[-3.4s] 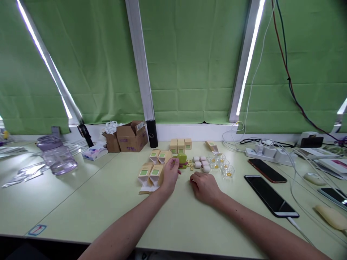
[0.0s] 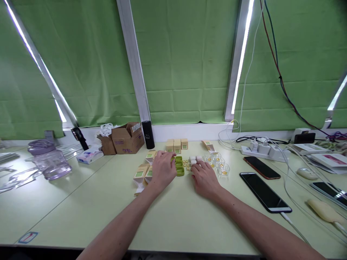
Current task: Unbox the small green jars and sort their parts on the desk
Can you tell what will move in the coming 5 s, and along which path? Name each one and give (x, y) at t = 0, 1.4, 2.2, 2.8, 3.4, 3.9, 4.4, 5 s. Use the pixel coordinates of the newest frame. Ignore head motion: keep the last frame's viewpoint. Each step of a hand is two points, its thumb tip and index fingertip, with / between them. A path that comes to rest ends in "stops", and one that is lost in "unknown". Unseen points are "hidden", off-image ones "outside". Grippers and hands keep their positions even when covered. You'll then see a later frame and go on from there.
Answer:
small tan carton with green label: (184, 144) (184, 144) (189, 142) (189, 169) (190, 179) stops
left hand: (173, 160)/(177, 156) (183, 150)/(184, 139) (188, 144)/(189, 138) (187, 171)/(188, 161) (184, 177)/(186, 166) (182, 177)/(183, 167) (183, 178)/(184, 168) (189, 186)/(186, 168)
right hand: (194, 176)/(192, 173) (189, 186)/(189, 185) (189, 186)/(189, 185) (205, 166)/(204, 168) (199, 181)/(194, 172) (202, 175)/(196, 168) (202, 172)/(198, 166) (205, 174)/(196, 165)

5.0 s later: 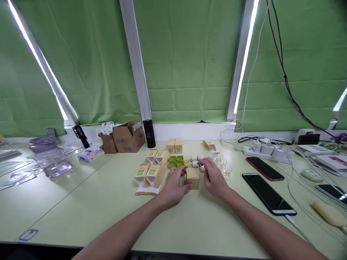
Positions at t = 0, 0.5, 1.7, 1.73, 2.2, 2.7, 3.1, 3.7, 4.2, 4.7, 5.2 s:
small tan carton with green label: (192, 178) (188, 175) (191, 173) (191, 173) (191, 174) (190, 172) (190, 172) (190, 172) (186, 171) stops
left hand: (190, 186)/(187, 168) (191, 183)/(188, 170) (186, 181)/(192, 172) (186, 181)/(192, 172) (185, 183)/(190, 171) (187, 181)/(187, 168) stops
right hand: (207, 174)/(198, 165) (196, 171)/(191, 163) (195, 183)/(191, 164) (195, 182)/(191, 164) (195, 181)/(192, 164) (199, 169)/(198, 159) (205, 168)/(197, 160) (206, 171)/(195, 164) (199, 171)/(192, 167) (195, 179)/(189, 170) (194, 173)/(191, 171)

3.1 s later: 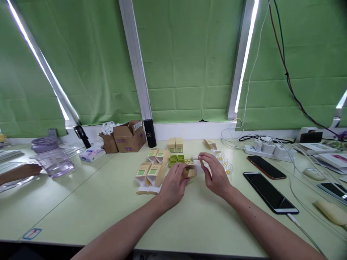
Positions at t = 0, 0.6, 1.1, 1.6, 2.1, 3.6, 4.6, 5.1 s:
small tan carton with green label: (191, 171) (190, 171) (187, 170) (186, 171) (187, 171) (188, 170) (176, 160) (178, 162)
small clear jar with green lid: hidden (187, 171) (187, 171) (187, 171) (190, 172) (194, 179) (198, 174) (196, 178)
left hand: (186, 178)/(191, 168) (185, 178)/(187, 161) (184, 178)/(186, 162) (183, 178)/(185, 161) (185, 179)/(189, 162) (183, 175)/(191, 162) (177, 163)/(172, 150) (176, 161)/(172, 154)
right hand: (205, 167)/(198, 159) (206, 170)/(196, 163) (200, 170)/(193, 166) (196, 178)/(190, 169) (194, 172)/(192, 171) (193, 171)/(198, 173) (199, 165)/(199, 166) (197, 169)/(195, 171)

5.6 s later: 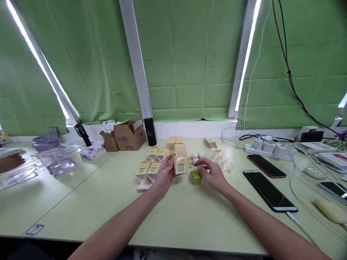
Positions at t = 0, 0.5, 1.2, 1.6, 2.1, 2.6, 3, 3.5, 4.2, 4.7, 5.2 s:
small tan carton with green label: (179, 162) (184, 160) (193, 154) (191, 154) (190, 156) (189, 157) (188, 158) (188, 158) (191, 155) stops
left hand: (175, 161)/(174, 155) (179, 157)/(178, 152) (188, 161)/(187, 151) (191, 163)/(187, 152) (191, 164)/(187, 153) (190, 164)/(186, 153) (189, 165)/(185, 154) (188, 167)/(185, 155) (189, 165)/(185, 155) (184, 161)/(184, 154) (193, 166)/(185, 154)
right hand: (199, 166)/(196, 166) (190, 162)/(188, 159) (198, 153)/(195, 154) (197, 154)/(195, 153) (195, 158)/(195, 154) (194, 161)/(194, 155) (193, 162)/(194, 155) (192, 163)/(192, 157) (195, 159)/(193, 157) (196, 156)/(195, 158) (196, 156)/(191, 160)

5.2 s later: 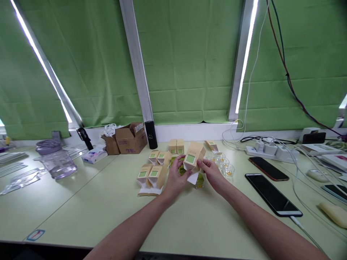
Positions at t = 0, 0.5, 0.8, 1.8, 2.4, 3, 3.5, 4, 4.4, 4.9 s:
small tan carton with green label: (194, 158) (194, 160) (195, 160) (195, 162) (192, 157) (196, 163) (190, 157) (182, 142) (194, 140) (196, 148)
left hand: (194, 169)/(187, 157) (189, 165)/(186, 157) (188, 167)/(186, 156) (189, 162)/(185, 168) (185, 160)/(182, 163) (182, 166)/(189, 166) (180, 161)/(183, 161) (182, 143)/(180, 148) (195, 139)/(195, 144) (197, 145)/(194, 143)
right hand: (198, 159)/(192, 163) (198, 159)/(194, 163) (198, 160)/(194, 161) (196, 162)/(194, 161) (202, 158)/(198, 162) (198, 166)/(198, 163) (204, 160)/(203, 162) (206, 160)/(204, 164) stops

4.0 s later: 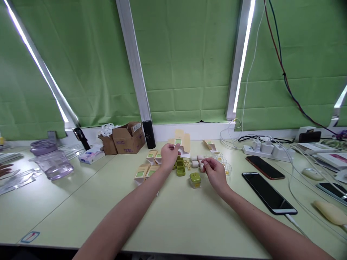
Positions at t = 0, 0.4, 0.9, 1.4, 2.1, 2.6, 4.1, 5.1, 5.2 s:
small tan carton with green label: (179, 142) (192, 139) (194, 147) (197, 147) (201, 146) stops
small clear jar with green lid: (195, 180) (195, 180) (195, 180) (195, 180) (195, 180) (195, 179) (198, 167) (194, 169) (194, 170)
left hand: (179, 143)/(177, 148) (192, 138)/(193, 144) (195, 144)/(192, 143) unknown
right hand: (203, 160)/(201, 163) (203, 162)/(201, 165) (203, 162)/(201, 165) (203, 162)/(201, 166) (203, 164)/(200, 166) (202, 180)/(196, 172) (204, 165)/(199, 158) (195, 176)/(200, 160) (194, 176)/(199, 160)

